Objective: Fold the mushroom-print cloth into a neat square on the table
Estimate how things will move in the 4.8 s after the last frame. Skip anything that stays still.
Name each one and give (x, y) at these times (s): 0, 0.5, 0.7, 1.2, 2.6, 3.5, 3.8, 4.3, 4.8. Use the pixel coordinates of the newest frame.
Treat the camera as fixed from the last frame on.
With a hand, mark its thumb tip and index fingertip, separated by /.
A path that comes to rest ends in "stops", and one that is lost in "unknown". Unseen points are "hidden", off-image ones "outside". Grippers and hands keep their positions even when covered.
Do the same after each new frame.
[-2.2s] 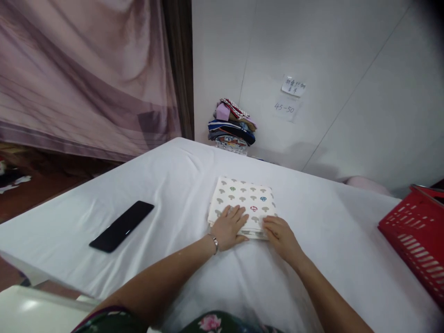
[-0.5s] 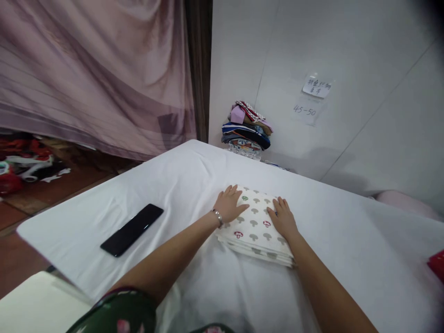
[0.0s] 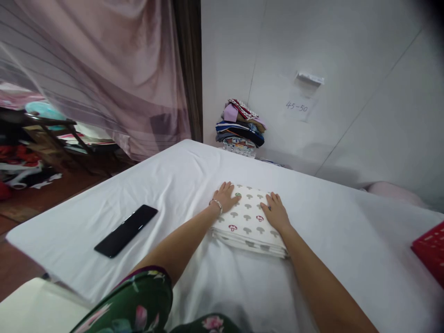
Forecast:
white mushroom-print cloth: (250, 216) (249, 213) (249, 213) (250, 216) (277, 241) (245, 221) (245, 217) stops
left hand: (240, 196)/(234, 185) (234, 216)/(232, 203) (230, 214)/(229, 203) (223, 216)/(216, 203) (237, 215)/(235, 211) (218, 201)/(215, 195) (253, 254)/(254, 235) (250, 255)/(259, 239) (251, 256)/(258, 240)
right hand: (263, 203)/(267, 195) (260, 233)/(259, 219) (260, 231)/(259, 218) (285, 229)/(288, 220) (319, 232)/(319, 227) (290, 227)/(289, 221) (298, 228)/(292, 224) (299, 230)/(293, 224) (297, 239)/(292, 223)

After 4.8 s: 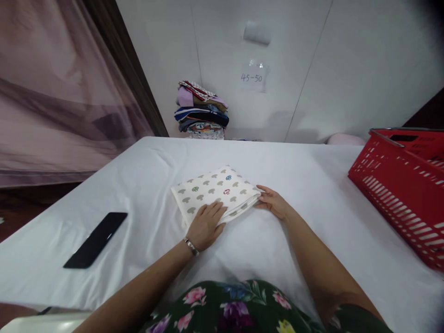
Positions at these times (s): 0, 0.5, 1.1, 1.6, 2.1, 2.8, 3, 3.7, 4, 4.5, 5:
white mushroom-print cloth: (216, 194) (216, 194) (216, 195) (216, 196) (217, 199) (221, 198) (214, 202) (218, 199) (215, 202) stops
left hand: (223, 223)/(228, 209) (223, 224)/(227, 209) (222, 222)/(224, 210) (220, 221)/(224, 211) (218, 231)/(223, 216) (177, 242)/(182, 233) (181, 226)/(182, 218) (184, 189)/(175, 185) stops
right hand: (259, 198)/(256, 187) (258, 202)/(254, 189) (258, 203)/(253, 191) (258, 198)/(254, 190) (257, 196)/(255, 191) (257, 197)/(256, 192) (248, 196)/(246, 184) (217, 216)/(216, 204) (215, 191)/(216, 178) (220, 182)/(223, 174) (218, 178)/(221, 170)

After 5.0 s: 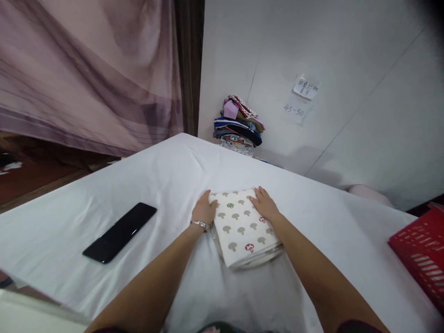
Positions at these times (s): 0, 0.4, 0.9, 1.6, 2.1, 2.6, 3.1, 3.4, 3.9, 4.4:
white mushroom-print cloth: (243, 226) (248, 225) (249, 219) (242, 203) stops
right hand: (252, 198)/(254, 190) (270, 208)/(273, 201) (271, 204)/(275, 201) (241, 227)/(238, 216) (242, 241)/(235, 231) (248, 238)/(236, 230) (243, 244)/(235, 230) (245, 240)/(236, 229) (248, 241)/(236, 233) (246, 233)/(242, 222)

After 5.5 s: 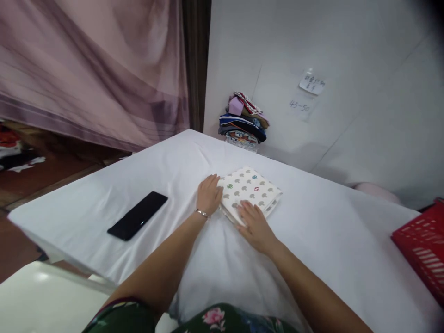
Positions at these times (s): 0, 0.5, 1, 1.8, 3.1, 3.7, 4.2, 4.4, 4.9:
left hand: (221, 189)/(221, 179) (227, 196)/(229, 188) (237, 201)/(238, 195) (255, 216)/(256, 213) (271, 191)/(270, 194) (271, 191)/(270, 193) (272, 191)/(271, 193) (272, 192)/(271, 194) (271, 189)/(269, 188)
right hand: (238, 227)/(236, 209) (240, 209)/(241, 194) (281, 195)/(278, 194) (279, 193)/(276, 190) (282, 192)/(282, 192) (282, 192)/(280, 189) (281, 192)/(278, 191) (281, 192)/(278, 188) (283, 193)/(279, 192)

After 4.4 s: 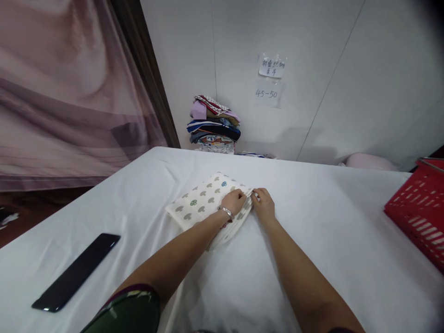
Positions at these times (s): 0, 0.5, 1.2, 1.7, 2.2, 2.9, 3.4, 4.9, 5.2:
left hand: (244, 197)/(244, 199) (242, 195)/(242, 194) (241, 199)/(240, 191) (241, 200)/(240, 192) (240, 217)/(235, 215) (240, 215)/(240, 216) (240, 213)/(238, 215) (241, 222)/(241, 219) (238, 221)/(239, 213)

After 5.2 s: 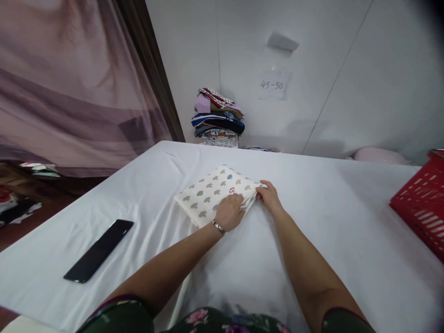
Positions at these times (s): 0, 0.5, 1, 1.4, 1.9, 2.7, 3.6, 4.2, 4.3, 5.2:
left hand: (242, 211)/(243, 203) (238, 204)/(238, 204) (239, 204)/(238, 203) (238, 203)/(237, 204) (238, 205)/(239, 202) (239, 207)/(242, 207) (234, 216)/(240, 212) (227, 225)/(235, 221) (223, 227)/(232, 222) (216, 217)/(219, 211)
right hand: (256, 188)/(259, 181) (250, 189)/(256, 180) (248, 200)/(260, 183) (250, 201)/(262, 187) (249, 204)/(257, 187) (256, 196)/(264, 187) (255, 191)/(264, 181) (257, 192)/(263, 182) (257, 192)/(262, 182) (230, 207)/(230, 195)

